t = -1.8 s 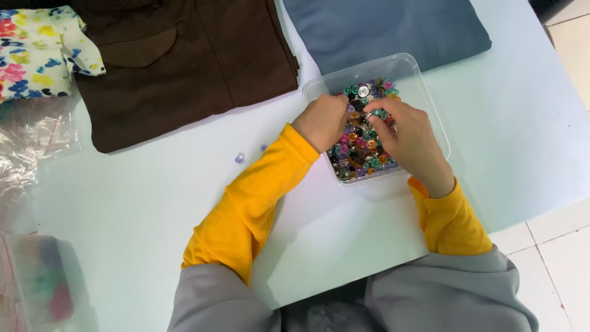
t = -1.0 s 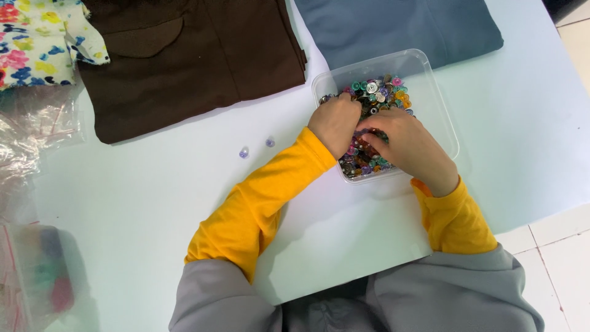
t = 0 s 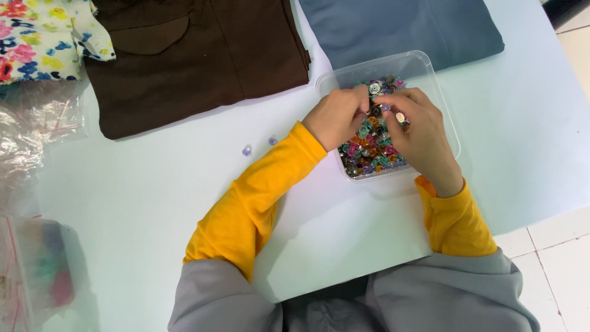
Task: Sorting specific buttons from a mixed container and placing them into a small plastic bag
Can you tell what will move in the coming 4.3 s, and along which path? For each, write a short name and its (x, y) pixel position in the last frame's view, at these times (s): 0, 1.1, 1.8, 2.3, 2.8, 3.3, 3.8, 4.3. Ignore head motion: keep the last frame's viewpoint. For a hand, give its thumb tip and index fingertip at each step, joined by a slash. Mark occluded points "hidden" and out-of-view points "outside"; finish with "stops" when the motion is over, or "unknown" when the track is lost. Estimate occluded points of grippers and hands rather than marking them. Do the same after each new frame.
translucent purple button: hidden (213, 141) (200, 155) (186, 164) (186, 166) stops
translucent purple button: (385, 108) hidden (226, 157) (217, 161) stops
left hand: (362, 114)/(361, 108) (217, 145)/(207, 140) (202, 161)/(198, 150) (187, 172)/(184, 160) (189, 172)/(186, 163) (193, 171)/(189, 155) (306, 154)/(307, 129) (349, 112)/(354, 118)
right hand: (389, 114)/(376, 103) (274, 196)/(266, 193) (215, 160)/(210, 157) (203, 166)/(200, 161) (205, 167)/(201, 160) (232, 161)/(228, 153) (338, 133)/(333, 119) (358, 132)/(356, 99)

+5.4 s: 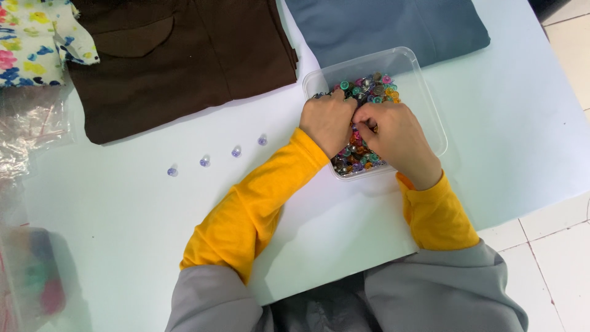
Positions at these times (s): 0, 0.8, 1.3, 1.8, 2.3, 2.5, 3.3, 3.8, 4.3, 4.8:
translucent purple button: hidden hidden (327, 108) (240, 171) (241, 168) (242, 166) (244, 160) stops
translucent purple button: hidden hidden hidden (276, 196) (264, 163) (262, 153) stops
left hand: (342, 114)/(348, 115) (348, 121)/(345, 115) (333, 108)/(329, 106) (235, 178)/(233, 168) (242, 172)/(240, 166) (239, 165)/(234, 151) (240, 166)/(238, 149) (243, 165)/(237, 149) (239, 169)/(232, 147) (340, 129)/(339, 108)
right hand: (361, 127)/(358, 122) (355, 136)/(360, 123) (370, 120)/(374, 116) (268, 202)/(260, 197) (258, 168)/(250, 160) (258, 158)/(249, 141) (254, 156)/(247, 142) (253, 158)/(247, 143) (250, 179)/(240, 163) (344, 115)/(337, 98)

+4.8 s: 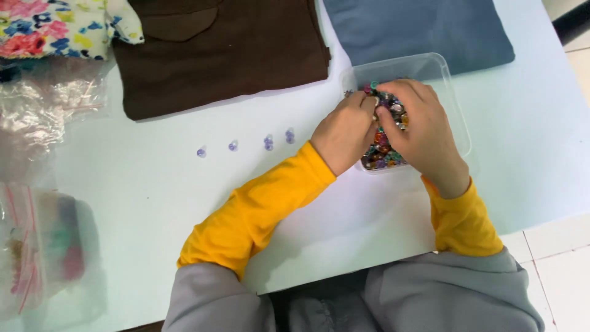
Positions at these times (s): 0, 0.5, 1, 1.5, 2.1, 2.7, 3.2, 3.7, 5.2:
translucent purple button: hidden hidden hidden (378, 99) (346, 105) (198, 158) stops
translucent purple button: hidden hidden hidden (397, 104) (389, 103) (242, 164) (243, 148) hidden (242, 147)
left hand: (370, 124)/(372, 103) (365, 101)/(366, 105) (362, 102)/(363, 106) (378, 105)/(383, 94) (349, 108)/(352, 99) (195, 162)/(188, 151) (196, 168)/(192, 155) (199, 165)/(194, 143) (198, 157)/(185, 137)
right hand: (383, 106)/(378, 90) (391, 121)/(391, 97) (396, 119)/(395, 111) (399, 111)/(399, 98) (395, 105)/(381, 99) (238, 170)/(225, 162) (238, 152)/(232, 146) (235, 156)/(218, 149) (238, 135)/(226, 126)

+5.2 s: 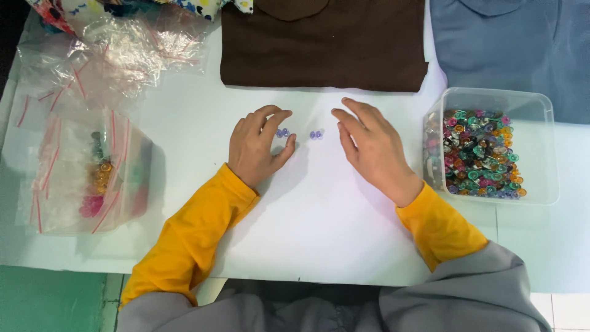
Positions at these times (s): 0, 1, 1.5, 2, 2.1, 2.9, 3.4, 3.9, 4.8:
shiny silver button: hidden hidden hidden hidden hidden hidden (478, 144) (515, 134) (501, 136)
left hand: (290, 134)/(288, 111) (452, 145)/(462, 131) (450, 140)/(451, 143) (460, 134)/(483, 119) (466, 133)/(503, 108) (446, 150)/(455, 143) (464, 141)/(461, 140) (479, 119)/(491, 124) (479, 133)/(477, 133)
right hand: (341, 123)/(333, 111) (468, 167)/(480, 123) (473, 163)/(477, 143) (525, 139)/(520, 119) (529, 142)/(519, 124) (476, 158)/(477, 131) (475, 154)/(479, 150) (508, 141)/(495, 130) (491, 143)/(492, 141)

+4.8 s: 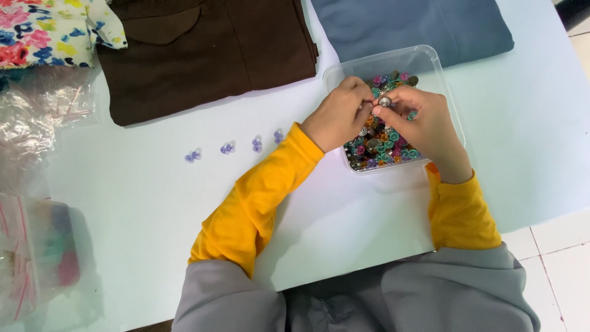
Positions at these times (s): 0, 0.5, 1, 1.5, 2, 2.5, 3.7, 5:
translucent purple button: hidden hidden (362, 97) (179, 148) (158, 172) (161, 171) (165, 169) (165, 169)
translucent purple button: hidden hidden (379, 102) (239, 152) (158, 173) stops
left hand: (370, 102)/(371, 102) (364, 109)/(367, 101) (362, 106)/(365, 93) (180, 152)/(176, 142) (156, 175)/(150, 169) (159, 174)/(152, 167) (84, 157)/(60, 134) (127, 173)/(99, 155)
right hand: (378, 111)/(379, 109) (388, 112)/(377, 106) (372, 104)/(380, 98) (242, 154)/(231, 153) (160, 173)/(156, 169) (167, 171)/(160, 166) (82, 174)/(74, 154) (74, 199)/(80, 165)

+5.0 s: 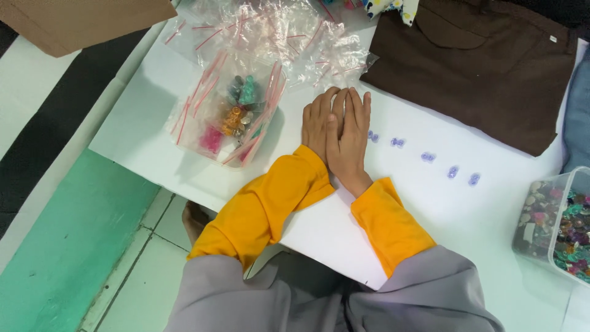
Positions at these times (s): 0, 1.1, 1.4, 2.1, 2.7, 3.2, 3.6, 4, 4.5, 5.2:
translucent purple button: (370, 135) (370, 135) (370, 135) (370, 135) (370, 135) (382, 141) (393, 146) (379, 145) (384, 144) (397, 138)
translucent purple button: (374, 138) (374, 138) (374, 138) (374, 138) (374, 138) (387, 144) (398, 150) (394, 138) (391, 147) (403, 140)
small clear zip bag: hidden (384, 158) (381, 154) (388, 151) (368, 125) (369, 137) (381, 147) (376, 144) (387, 141) (412, 126)
left hand: (344, 118)/(345, 90) (387, 159)/(397, 146) (381, 147)/(385, 141) (398, 164)/(410, 123) (379, 139)/(381, 97) (380, 152)/(387, 110) (389, 164)/(398, 128) (386, 159)/(390, 124) (395, 154)/(394, 115) (423, 139)/(419, 99)
right hand: (332, 114)/(348, 92) (397, 164)/(392, 157) (394, 156)/(408, 141) (395, 153)/(411, 142) (376, 151)/(371, 141) (397, 146)/(400, 137) (402, 151)/(402, 139) (399, 158)/(392, 139) (402, 146)/(402, 141) (432, 127)/(434, 127)

